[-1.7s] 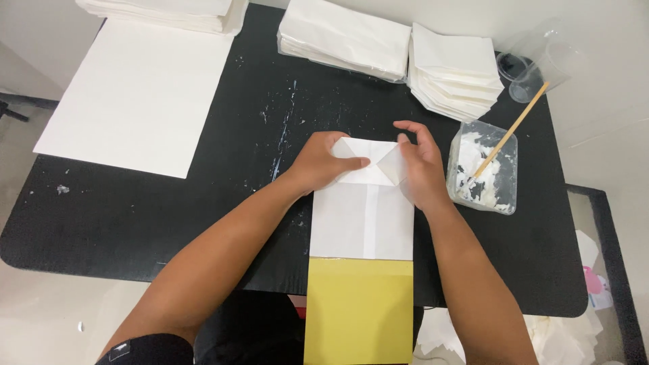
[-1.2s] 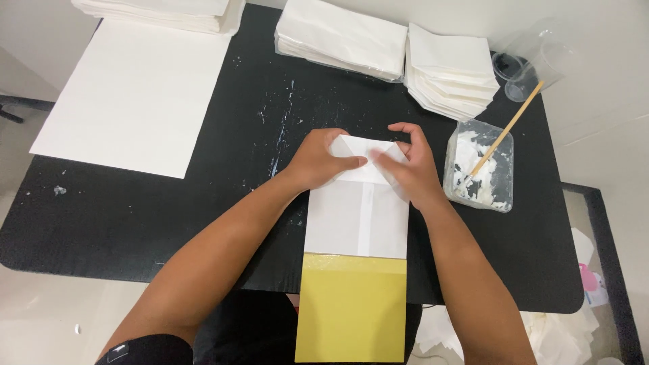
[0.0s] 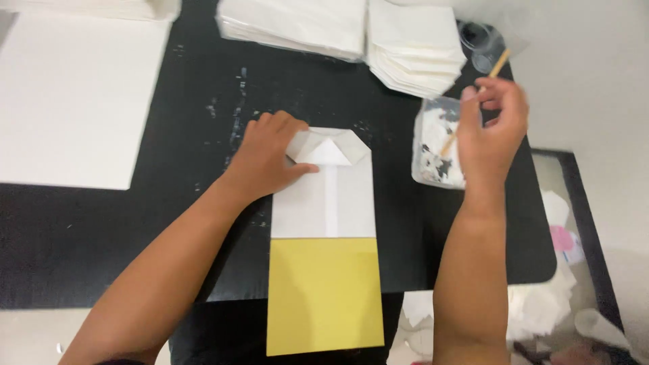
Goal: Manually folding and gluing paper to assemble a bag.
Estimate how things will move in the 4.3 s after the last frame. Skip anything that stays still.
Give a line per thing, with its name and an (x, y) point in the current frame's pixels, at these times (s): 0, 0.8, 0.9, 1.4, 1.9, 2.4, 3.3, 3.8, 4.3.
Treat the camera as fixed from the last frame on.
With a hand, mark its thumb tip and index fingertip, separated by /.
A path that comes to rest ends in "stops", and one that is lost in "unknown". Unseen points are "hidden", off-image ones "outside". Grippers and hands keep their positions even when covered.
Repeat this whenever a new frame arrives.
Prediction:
long wooden glue brush: (474, 104) (498, 109) (521, 99) (538, 94) (552, 89) (581, 104) (542, 106) (471, 103) (428, 114)
left hand: (313, 172)/(306, 130) (315, 164)/(314, 147) (320, 167)/(314, 144) (318, 167)/(313, 146) (319, 168)/(314, 144) (317, 161)/(315, 144) (327, 168)/(337, 138) (342, 180)/(345, 172) (330, 200)/(347, 181)
right hand: (468, 90)/(479, 84) (496, 107)/(498, 99) (516, 101)/(514, 93) (537, 96)/(533, 78) (538, 95)/(538, 77) (571, 110)/(581, 87) (539, 98)/(545, 91) (448, 105)/(468, 87) (391, 120)/(410, 108)

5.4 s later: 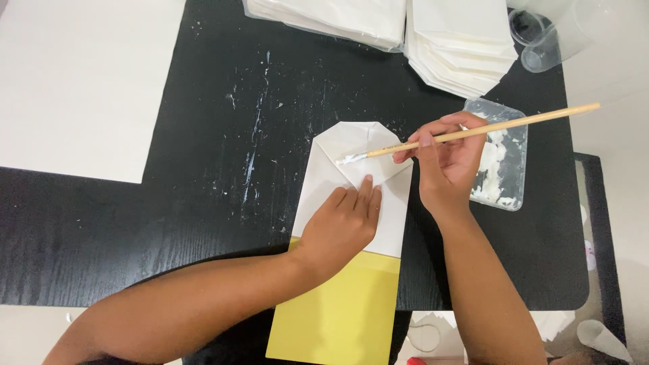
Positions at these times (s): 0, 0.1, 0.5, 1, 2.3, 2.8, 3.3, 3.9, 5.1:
long wooden glue brush: (469, 133) (467, 133) (473, 134) (483, 133) (508, 125) (498, 127) (491, 125) (494, 123) (503, 121)
left hand: (355, 210)/(377, 190) (356, 213)/(379, 190) (355, 217)/(380, 193) (376, 227)/(385, 197) (382, 233)/(390, 199) (344, 187)/(360, 161) (358, 186)/(362, 178) (356, 187)/(359, 177) (353, 186)/(357, 177)
right hand: (425, 136)/(447, 122) (424, 135)/(446, 122) (430, 136)/(451, 123) (436, 141)/(456, 124) (469, 124)/(490, 113) (474, 129)/(497, 107) (456, 129)/(475, 110) (450, 132)/(468, 116) (454, 132)/(472, 119)

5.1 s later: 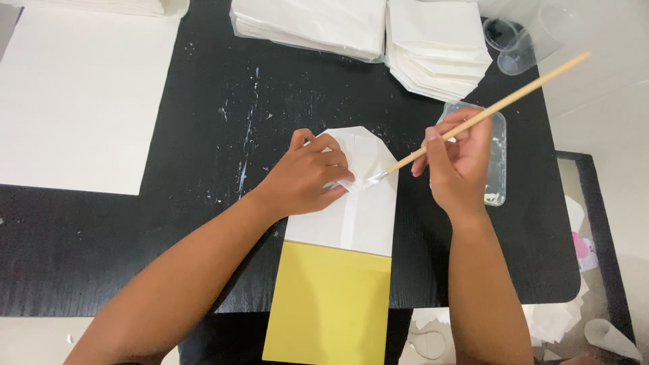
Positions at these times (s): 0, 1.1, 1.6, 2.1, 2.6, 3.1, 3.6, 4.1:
white paper bag on yellow card template: (341, 227) (344, 228) (344, 229) (343, 227) (340, 227) (340, 226) (340, 216) (339, 198)
long wooden glue brush: (477, 119) (539, 121) (495, 119) stops
left hand: (344, 189)/(348, 179) (343, 189)/(350, 183) (344, 189)/(352, 183) (337, 185)/(349, 170) (341, 183)/(345, 173) (338, 169)/(341, 152) (336, 164)/(336, 143) (331, 142)/(344, 128)
right hand: (434, 131)/(449, 118) (526, 114)/(562, 103) (482, 131)/(509, 115) (414, 157)/(405, 152) (360, 191)/(357, 182) (364, 173)/(361, 143) (353, 172)/(353, 142) (350, 157)/(354, 127)

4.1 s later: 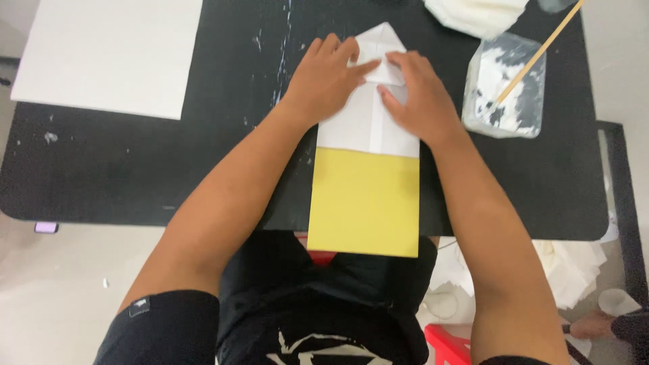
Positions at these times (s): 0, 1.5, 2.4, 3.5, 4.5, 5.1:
left hand: (362, 76)/(376, 60) (347, 88)/(347, 81) (350, 91)/(344, 83) (352, 93)/(347, 84) (356, 90)/(348, 77) (388, 119)/(386, 73)
right hand: (382, 89)/(387, 57) (385, 90)/(387, 68) (388, 86)/(391, 81) (385, 86)/(379, 72) (507, 38)/(496, 46) (541, 49)/(553, 52)

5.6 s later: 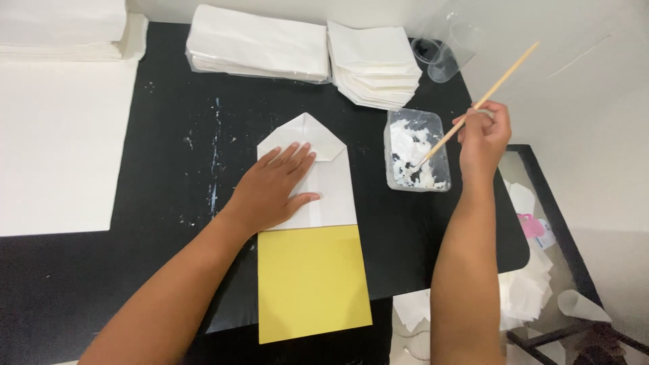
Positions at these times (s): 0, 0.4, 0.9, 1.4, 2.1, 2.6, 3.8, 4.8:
white paper bag on yellow card template: (308, 212) (308, 212) (307, 211) (310, 213) (310, 213) (309, 213) (309, 234) (313, 235)
long wooden glue brush: (475, 107) (501, 98) (515, 103) (516, 112) (506, 115) (497, 112) (470, 121) (359, 147)
left hand: (320, 196)/(315, 158) (325, 200)/(320, 162) (323, 197)/(318, 161) (321, 199)/(318, 162) (318, 197)/(317, 163) (311, 195)/(315, 162) (333, 198)/(312, 160) (339, 198)/(319, 154)
right hand: (471, 113)/(472, 105) (485, 113)/(491, 100) (482, 117)/(496, 99) (480, 124)/(490, 108) (470, 121)/(482, 110) (464, 120)/(475, 109) (463, 119)/(475, 109) (331, 143)/(341, 144)

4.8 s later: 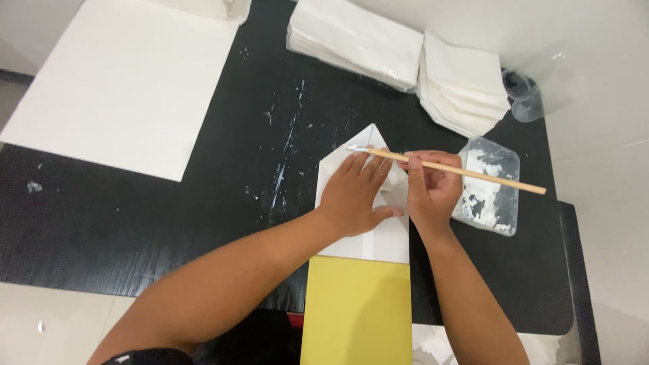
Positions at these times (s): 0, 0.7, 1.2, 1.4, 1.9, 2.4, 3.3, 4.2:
long wooden glue brush: (446, 168) (456, 166) (452, 165) (459, 164) (458, 166) (455, 172) (441, 176) (470, 168)
right hand: (415, 157)/(425, 160) (426, 153)/(435, 156) (422, 152)/(431, 154) (432, 149)/(439, 153) (427, 152)/(435, 155) (424, 153)/(430, 156) (410, 158)/(417, 163) (434, 153)/(447, 150)

